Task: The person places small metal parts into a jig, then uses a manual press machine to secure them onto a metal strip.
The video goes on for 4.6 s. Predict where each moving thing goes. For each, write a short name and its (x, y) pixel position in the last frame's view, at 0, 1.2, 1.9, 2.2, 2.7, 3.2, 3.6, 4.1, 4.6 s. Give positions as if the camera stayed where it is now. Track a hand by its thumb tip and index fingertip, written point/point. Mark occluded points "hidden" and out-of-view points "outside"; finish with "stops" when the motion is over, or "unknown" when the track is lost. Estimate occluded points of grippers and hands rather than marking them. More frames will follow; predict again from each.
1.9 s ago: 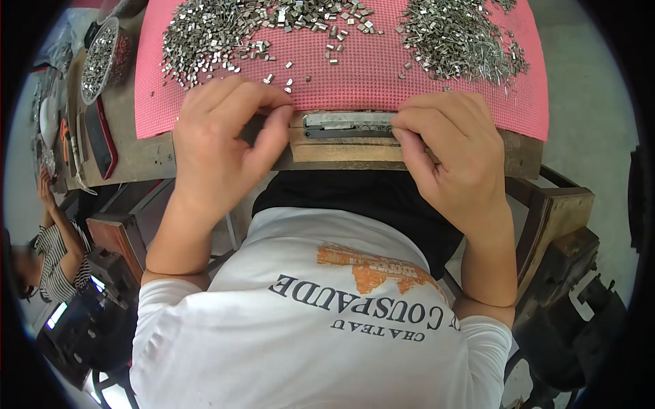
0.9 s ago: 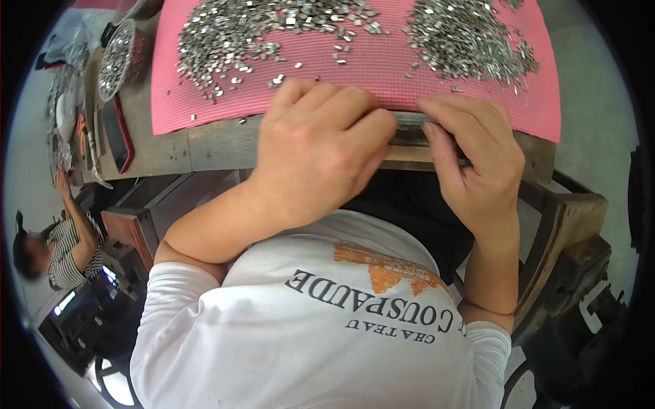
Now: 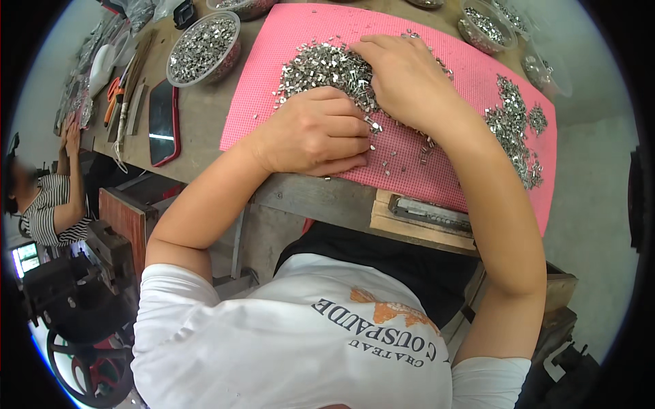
left hand: (359, 156)/(362, 147) (307, 200)/(311, 187) (327, 195)/(321, 189) (329, 196)/(331, 187) (319, 208)/(327, 201) (318, 198)/(331, 193) (310, 131)/(320, 122) (334, 161)/(339, 145) (327, 160)/(329, 155)
right hand: (373, 66)/(354, 49) (431, 181)/(417, 164) (428, 198)/(426, 183) (430, 198)/(428, 183) (427, 189)/(426, 175) (406, 170)/(407, 160) (405, 169)/(408, 163) (411, 163)/(418, 160) (433, 163)/(434, 154)

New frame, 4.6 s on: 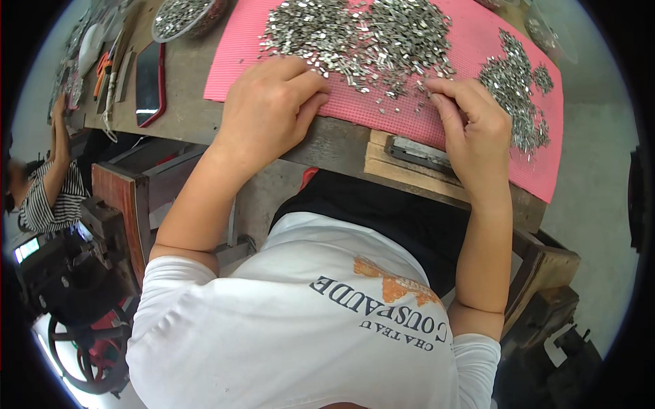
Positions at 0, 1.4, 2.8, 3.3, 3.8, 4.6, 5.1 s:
left hand: (317, 94)/(319, 88) (440, 161)/(454, 158) (442, 164)/(453, 161) (408, 127)/(419, 113) (386, 93)/(384, 86) (397, 94)/(394, 86) (392, 121)/(398, 115)
right hand: (436, 98)/(436, 87) (477, 169)/(482, 166) (466, 173)/(481, 157) (488, 179)/(501, 162) (503, 174)/(519, 160) (520, 163)/(518, 153) (517, 159)/(518, 154)

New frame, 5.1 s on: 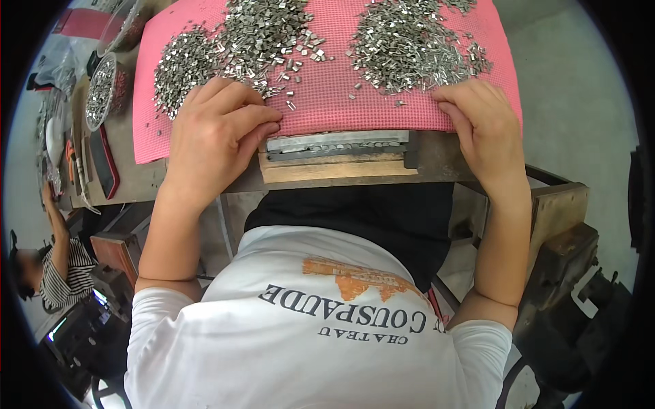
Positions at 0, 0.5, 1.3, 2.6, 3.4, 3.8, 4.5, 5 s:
left hand: (270, 125)/(270, 117) (262, 125)/(267, 114) (343, 146)/(347, 141) (349, 150)/(356, 135) (401, 100)/(418, 89) (413, 81)/(427, 77) (399, 83)/(414, 80) (409, 95)/(424, 91)
right hand: (446, 102)/(443, 94) (445, 102)/(447, 98) (411, 150)/(414, 146) (385, 150)/(388, 140) (447, 130)/(452, 118) (452, 105)/(456, 99) (448, 103)/(446, 96) (452, 104)/(459, 103)

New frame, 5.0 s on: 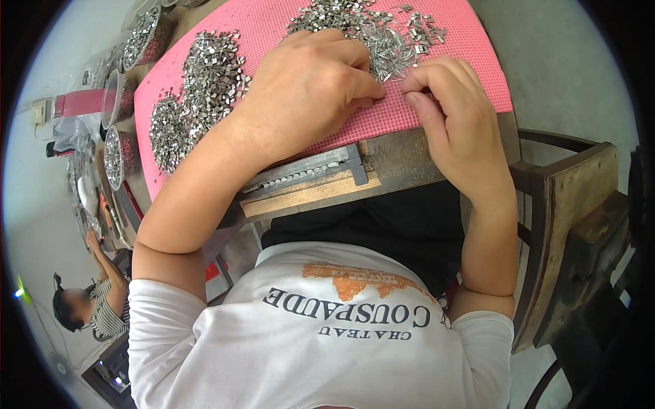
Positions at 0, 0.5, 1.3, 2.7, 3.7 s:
hinged metal jig: (303, 173) (303, 173) (303, 173) (318, 168) (458, 311)
metal link watch band strip: (303, 175) (303, 175) (303, 175) (320, 167) (458, 310)
left hand: (361, 100)/(374, 90) (291, 124)/(295, 116) (302, 161)/(302, 155) (307, 175)/(317, 160) (430, 275)/(484, 278)
right hand: (412, 94)/(417, 90) (373, 146)/(370, 140) (343, 163)/(338, 154) (352, 157)/(336, 131) (451, 315)/(425, 279)

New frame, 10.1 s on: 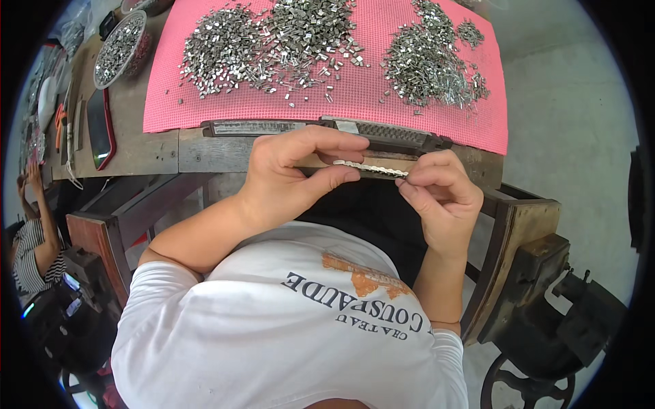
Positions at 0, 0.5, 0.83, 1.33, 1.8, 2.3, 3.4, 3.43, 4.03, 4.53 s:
metal link watch band strip: (372, 169) (385, 165) (403, 147) outside hidden hidden outside stops
left hand: (349, 175)/(360, 144) (344, 164)/(360, 134) (347, 159)/(356, 116) (341, 168)/(353, 136) (338, 168)/(345, 153) (315, 161)/(322, 140) (323, 121)/(332, 101) (326, 112)/(335, 93) outside (351, 24)/(384, 19)
right hand: (398, 189)/(406, 176) (411, 181)/(431, 153) (430, 154)/(442, 143) outside (227, 9)/outside (522, 366)/(526, 357) (490, 80)/(487, 66) (492, 76)/(487, 63) (474, 75)/(460, 55) (471, 76)/(464, 59)

